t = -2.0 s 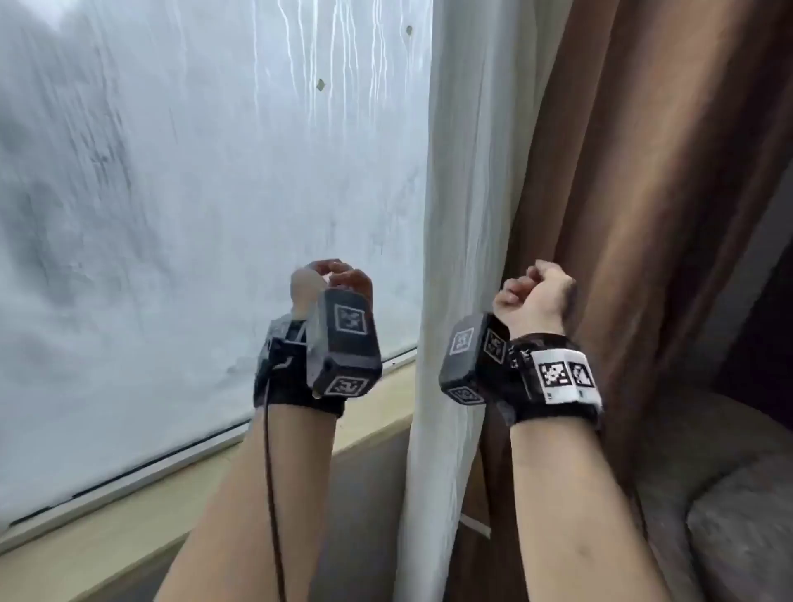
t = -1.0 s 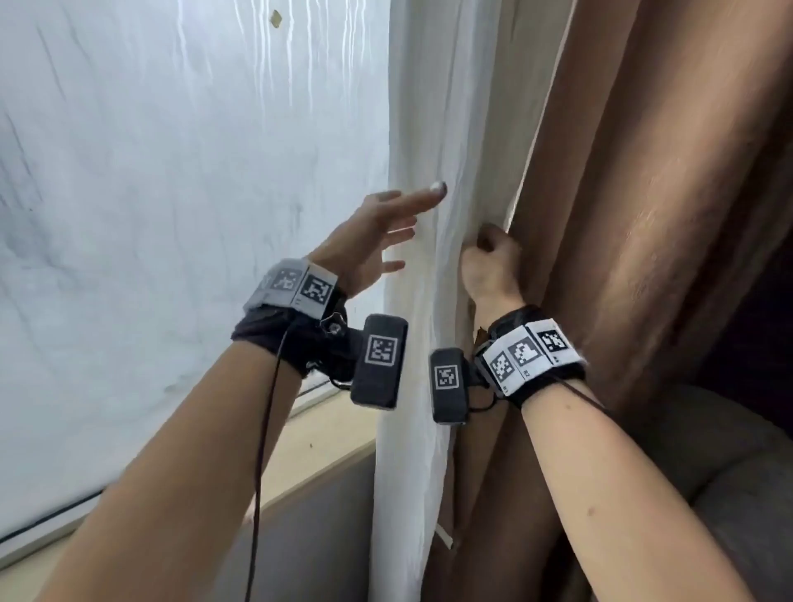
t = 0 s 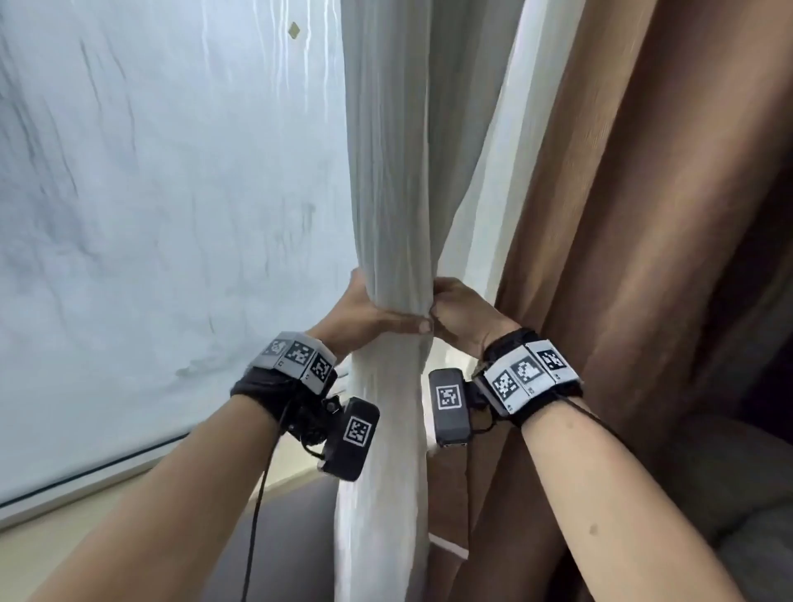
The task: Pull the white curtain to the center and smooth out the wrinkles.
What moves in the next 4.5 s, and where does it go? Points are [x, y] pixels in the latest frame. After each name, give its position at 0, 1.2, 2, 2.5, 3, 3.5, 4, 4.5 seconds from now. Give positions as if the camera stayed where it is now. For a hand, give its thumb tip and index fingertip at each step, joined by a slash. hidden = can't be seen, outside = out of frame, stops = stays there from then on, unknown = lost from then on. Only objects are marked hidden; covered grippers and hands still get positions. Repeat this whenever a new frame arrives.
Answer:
white sheer curtain: [396, 248] [374, 268] [404, 248] [419, 256] [408, 254] [386, 262] [389, 263] [399, 262]
left hand: [427, 331]/[413, 295] [402, 335]/[388, 319] [427, 344]/[419, 327] [431, 335]/[427, 317] [440, 340]/[421, 310] [404, 341]/[396, 324] [416, 338]/[398, 308] [418, 340]/[411, 334]
right hand: [415, 313]/[388, 300] [384, 278]/[429, 254] [379, 281]/[400, 268] [402, 280]/[424, 263] [377, 290]/[381, 281] [430, 250]/[465, 250] [354, 306]/[365, 298] [474, 255]/[534, 242]

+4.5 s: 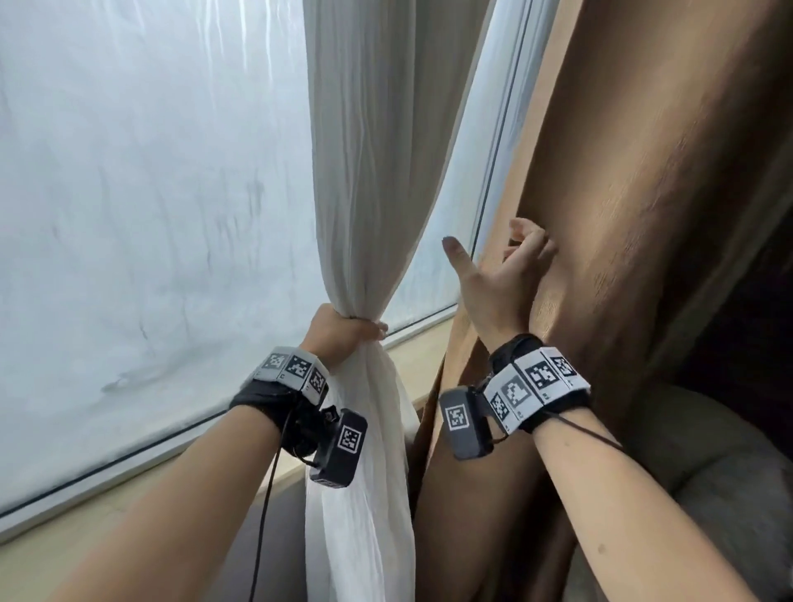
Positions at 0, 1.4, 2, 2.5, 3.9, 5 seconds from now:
white sheer curtain: [365, 248] [493, 279] [525, 280] [515, 275] [489, 261] [482, 185]
brown curtain: [595, 261] [677, 290] [699, 304] [698, 296] [769, 305] [773, 323]
left hand: [389, 334]/[381, 327] [496, 354]/[491, 338] [564, 373]/[550, 333] [552, 350]/[532, 319] [554, 318]/[493, 292] [525, 294]/[518, 282]
right hand: [449, 239]/[510, 224] [585, 340]/[575, 325] [568, 350]/[552, 325] [563, 365]/[545, 344] [554, 337]/[565, 350] [472, 366]/[483, 311]

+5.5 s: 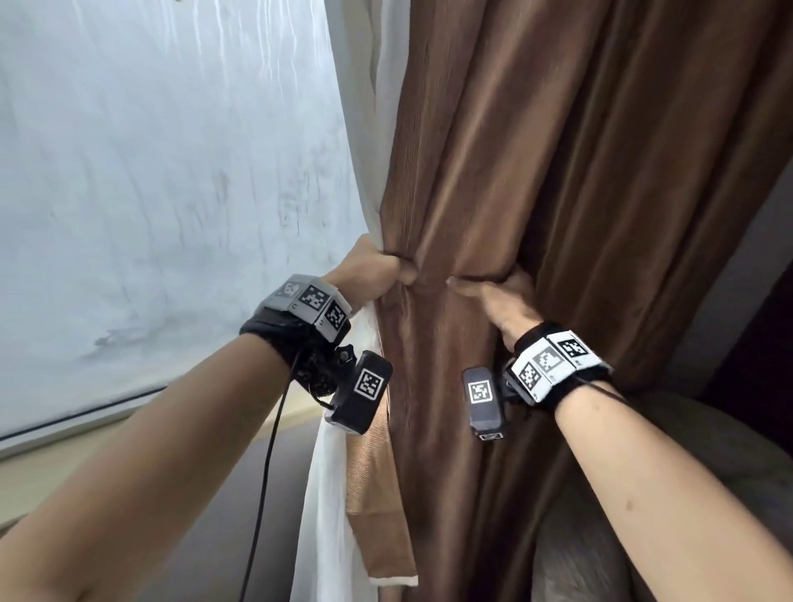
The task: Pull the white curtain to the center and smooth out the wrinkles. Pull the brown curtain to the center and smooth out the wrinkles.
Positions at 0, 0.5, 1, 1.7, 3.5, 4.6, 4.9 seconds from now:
white sheer curtain: [370, 168] [382, 169] [386, 168] [344, 158] [357, 154] [309, 146] [306, 147]
brown curtain: [508, 261] [514, 265] [521, 267] [498, 253] [474, 237] [441, 243] [454, 242]
left hand: [409, 283]/[416, 278] [423, 280]/[424, 275] [449, 289]/[458, 273] [393, 253]/[389, 248] [445, 238]/[373, 210] [388, 264]/[352, 235] [392, 256]/[345, 230]
right hand: [447, 281]/[482, 262] [427, 277]/[432, 273] [420, 285]/[430, 268] [447, 251]/[513, 252] [403, 271]/[402, 254] [454, 247]/[442, 245] [459, 261]/[443, 272]

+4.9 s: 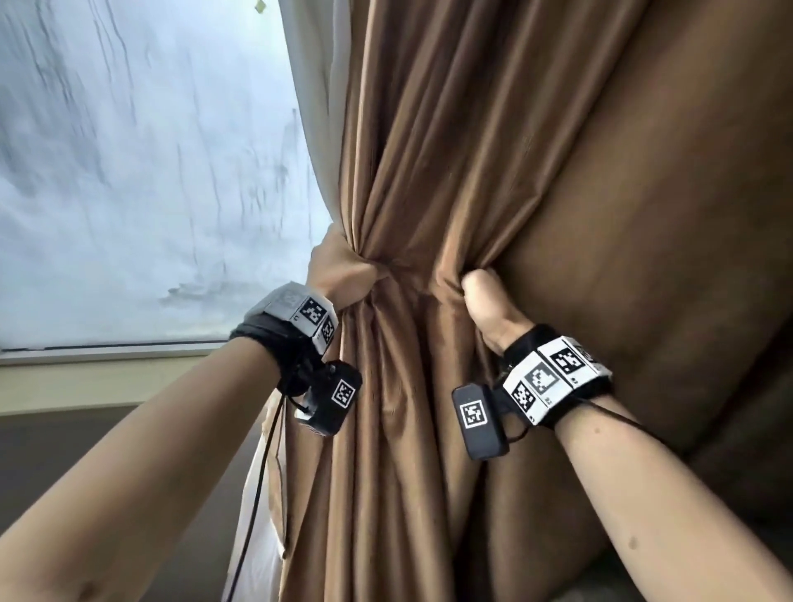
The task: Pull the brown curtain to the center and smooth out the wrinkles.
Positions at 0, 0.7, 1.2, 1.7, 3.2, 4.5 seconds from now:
white sheer curtain: [322, 143] [333, 143] [310, 141] [320, 141] [292, 131] [367, 157]
brown curtain: [465, 261] [457, 262] [450, 260] [446, 254] [428, 254] [468, 271]
left hand: [394, 263]/[359, 229] [402, 257]/[361, 234] [378, 262]/[361, 232] [390, 270]/[387, 236] [371, 265]/[371, 236] [431, 282]/[401, 236]
right hand: [456, 282]/[438, 291] [377, 309]/[385, 272] [516, 249]/[621, 273] [401, 268]/[428, 265] [462, 260]/[510, 272] [408, 301]/[412, 308]

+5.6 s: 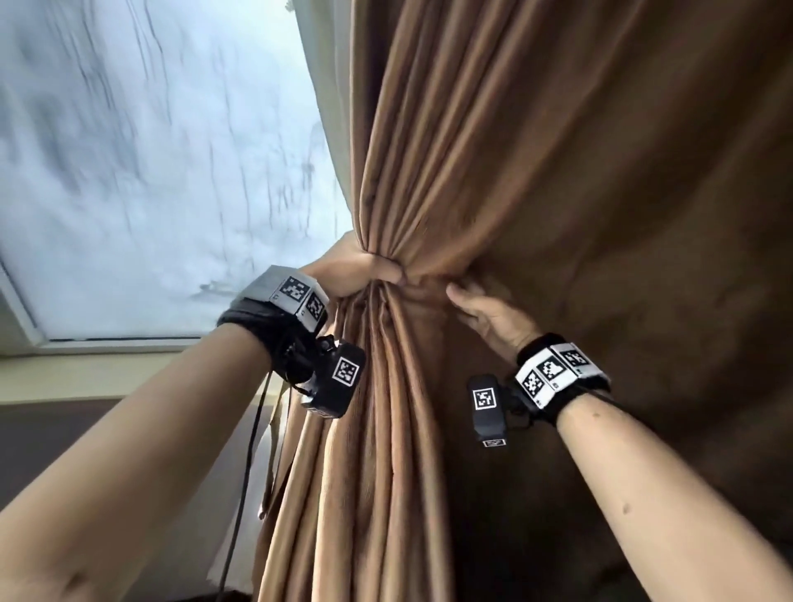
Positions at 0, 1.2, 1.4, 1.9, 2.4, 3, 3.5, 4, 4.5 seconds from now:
white sheer curtain: [336, 137] [360, 147] [358, 154] [321, 139] [342, 131] [354, 142] [356, 139] [367, 134] [334, 131]
brown curtain: [446, 261] [470, 259] [465, 265] [457, 257] [453, 257] [459, 264] [462, 252] [474, 258] [460, 262]
left hand: [402, 287]/[414, 253] [423, 283]/[391, 233] [441, 277]/[393, 226] [393, 250]/[357, 209] [407, 275]/[411, 242] [416, 279]/[418, 243] [426, 285]/[423, 240] [470, 271]/[407, 234] [408, 266]/[396, 234]
right hand: [438, 288]/[447, 265] [430, 296]/[426, 273] [429, 312]/[404, 299] [496, 279]/[534, 263] [463, 275]/[477, 271] [461, 293]/[445, 279] [423, 289]/[413, 299] [403, 297]/[413, 276] [547, 260]/[625, 296]

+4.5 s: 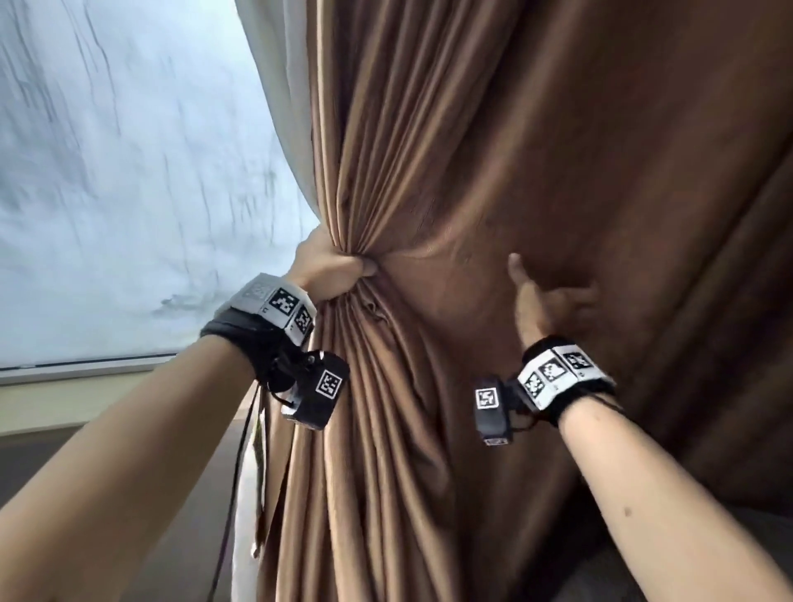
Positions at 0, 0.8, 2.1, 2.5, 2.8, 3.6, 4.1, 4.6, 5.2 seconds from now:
white sheer curtain: [295, 137] [303, 133] [326, 132] [332, 133] [317, 126] [319, 116] [316, 124] [354, 132] [347, 139]
brown curtain: [428, 261] [430, 256] [433, 247] [440, 249] [434, 242] [426, 243] [422, 249] [444, 248] [437, 246]
left hand: [377, 268]/[363, 237] [382, 272]/[381, 239] [394, 283]/[401, 251] [429, 253]/[381, 223] [394, 254]/[369, 224] [398, 291]/[407, 278] [409, 283]/[403, 251] [429, 279]/[388, 233] [437, 284]/[387, 248]
right hand: [509, 255]/[582, 285] [454, 282]/[461, 270] [385, 263]/[391, 269] [383, 284]/[391, 263] [432, 290]/[453, 280] [428, 262]/[420, 260] [433, 258]/[443, 250] [422, 256]/[416, 272] [404, 253]/[389, 270]

